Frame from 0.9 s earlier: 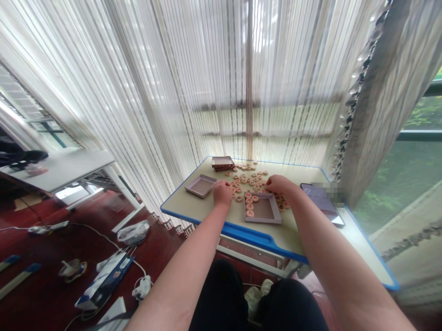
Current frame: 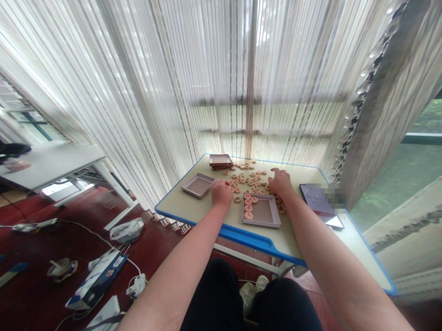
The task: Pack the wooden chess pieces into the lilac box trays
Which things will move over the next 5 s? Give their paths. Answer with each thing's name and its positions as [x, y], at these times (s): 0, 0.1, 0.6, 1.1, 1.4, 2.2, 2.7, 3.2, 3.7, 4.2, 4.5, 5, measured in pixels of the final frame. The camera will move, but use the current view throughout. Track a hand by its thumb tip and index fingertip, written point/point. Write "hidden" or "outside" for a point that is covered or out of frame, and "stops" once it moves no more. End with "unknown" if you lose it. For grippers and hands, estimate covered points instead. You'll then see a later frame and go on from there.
left hand: [225, 187]/[229, 186] [226, 185]/[229, 183] [233, 173]/[236, 167] [233, 173]/[236, 170] [232, 171]/[236, 169] [232, 172]/[235, 173] [235, 173]/[234, 170] [236, 173]/[235, 172] [231, 171]/[233, 171] [227, 173]/[227, 172] [228, 173]/[230, 168] [233, 172]/[235, 172]
right hand: [269, 177]/[270, 172] [271, 176]/[272, 169] [252, 167]/[251, 165] [252, 170]/[251, 170] [245, 168]/[243, 166] [240, 168]/[238, 168] [242, 166]/[243, 165] unknown

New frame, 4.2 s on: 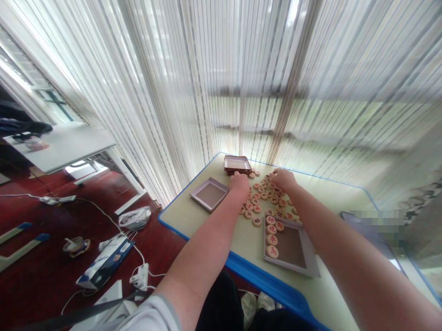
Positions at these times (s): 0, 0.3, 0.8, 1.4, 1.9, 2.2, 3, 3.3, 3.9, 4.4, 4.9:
round wooden chess piece: [278, 170] [278, 170] [278, 170] [278, 170] [278, 170] [278, 170] [283, 184] hidden hidden hidden hidden
left hand: [245, 182]/[245, 181] [247, 183]/[249, 176] [253, 183]/[254, 181] [259, 188]/[262, 188] [257, 185]/[257, 185] [255, 181]/[257, 181] [254, 182]/[256, 180] [255, 183]/[255, 183] [257, 183]/[257, 182] [263, 188]/[262, 185] [265, 192]/[265, 188]
right hand: [272, 173]/[273, 175] [300, 191]/[296, 183] [326, 216]/[323, 210] [331, 222]/[324, 212] [327, 207]/[321, 201] [287, 172]/[282, 166] [284, 181]/[280, 182] [313, 196]/[306, 192] [319, 209]/[314, 204] [315, 206]/[309, 201] [309, 205]/[306, 199]

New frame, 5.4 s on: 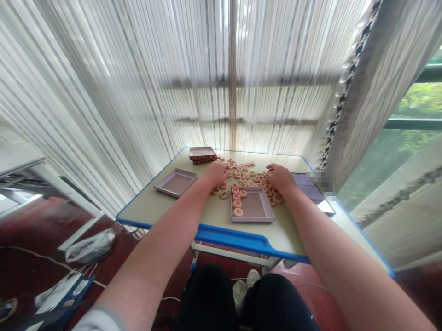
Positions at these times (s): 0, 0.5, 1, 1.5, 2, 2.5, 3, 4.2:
round wooden chess piece: hidden hidden hidden hidden hidden hidden [262, 177] [251, 192]
left hand: [228, 171]/[229, 170] [232, 174]/[232, 173] [236, 174]/[236, 173] [235, 174]/[236, 174] [237, 173]/[237, 173] [236, 174]/[236, 174] [236, 174]/[236, 174] [235, 181]/[233, 184]
right hand: [270, 173]/[267, 168] [264, 183]/[268, 183] [263, 184]/[268, 185] [262, 175]/[259, 172] [257, 175]/[257, 171] [259, 179]/[260, 171] [261, 181]/[260, 175] [256, 198]/[251, 191]

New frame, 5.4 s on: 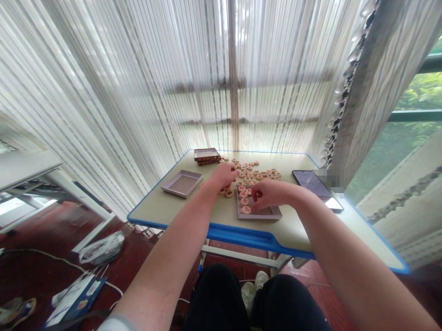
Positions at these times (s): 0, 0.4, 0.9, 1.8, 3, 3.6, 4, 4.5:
round wooden chess piece: [251, 200] [251, 204] [255, 190] [250, 189] [256, 191] [249, 189] [248, 188] [255, 165]
left hand: [239, 171]/[236, 177] [244, 172]/[236, 176] [240, 173]/[235, 175] [239, 172]/[235, 174] [230, 165]/[228, 168] [226, 164]/[224, 167] [226, 165]/[224, 167] [231, 167]/[233, 165]
right hand: [253, 209]/[258, 203] [253, 211]/[257, 205] [261, 196]/[255, 189] [252, 193]/[251, 190] [261, 196]/[257, 190] [252, 191]/[250, 186] [251, 192]/[248, 186] [255, 166]/[254, 164]

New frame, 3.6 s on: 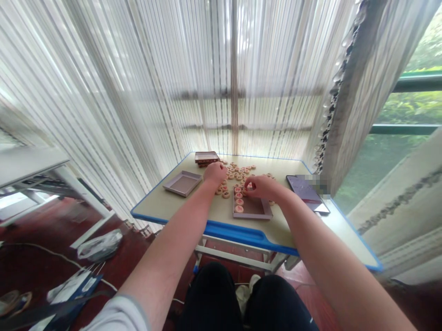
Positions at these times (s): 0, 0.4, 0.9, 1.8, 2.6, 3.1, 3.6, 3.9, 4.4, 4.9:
round wooden chess piece: [245, 190] [244, 190] [251, 169] hidden hidden hidden hidden hidden hidden hidden
left hand: [225, 167]/[223, 170] [225, 168]/[223, 170] [229, 170]/[231, 168] [231, 172]/[234, 173] [229, 174]/[228, 175] [228, 174]/[227, 177] [226, 175]/[226, 175] [221, 175]/[221, 163] [224, 180]/[223, 179] [223, 179]/[223, 178]
right hand: [248, 193]/[246, 188] [246, 193]/[244, 188] [251, 170]/[251, 168] unknown

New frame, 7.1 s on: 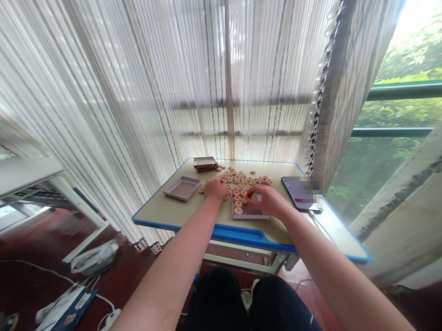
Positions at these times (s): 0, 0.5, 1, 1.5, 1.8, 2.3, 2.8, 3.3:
left hand: [221, 182]/[221, 183] [222, 182]/[221, 181] [221, 182]/[221, 181] [220, 181]/[221, 181] [221, 181]/[221, 181] [210, 180]/[211, 173] stops
right hand: [249, 200]/[249, 198] [246, 200]/[245, 200] [248, 201]/[247, 200] [273, 182]/[268, 177] [262, 179]/[259, 177] [264, 182]/[263, 182] [265, 178]/[267, 171] [253, 200]/[251, 193]

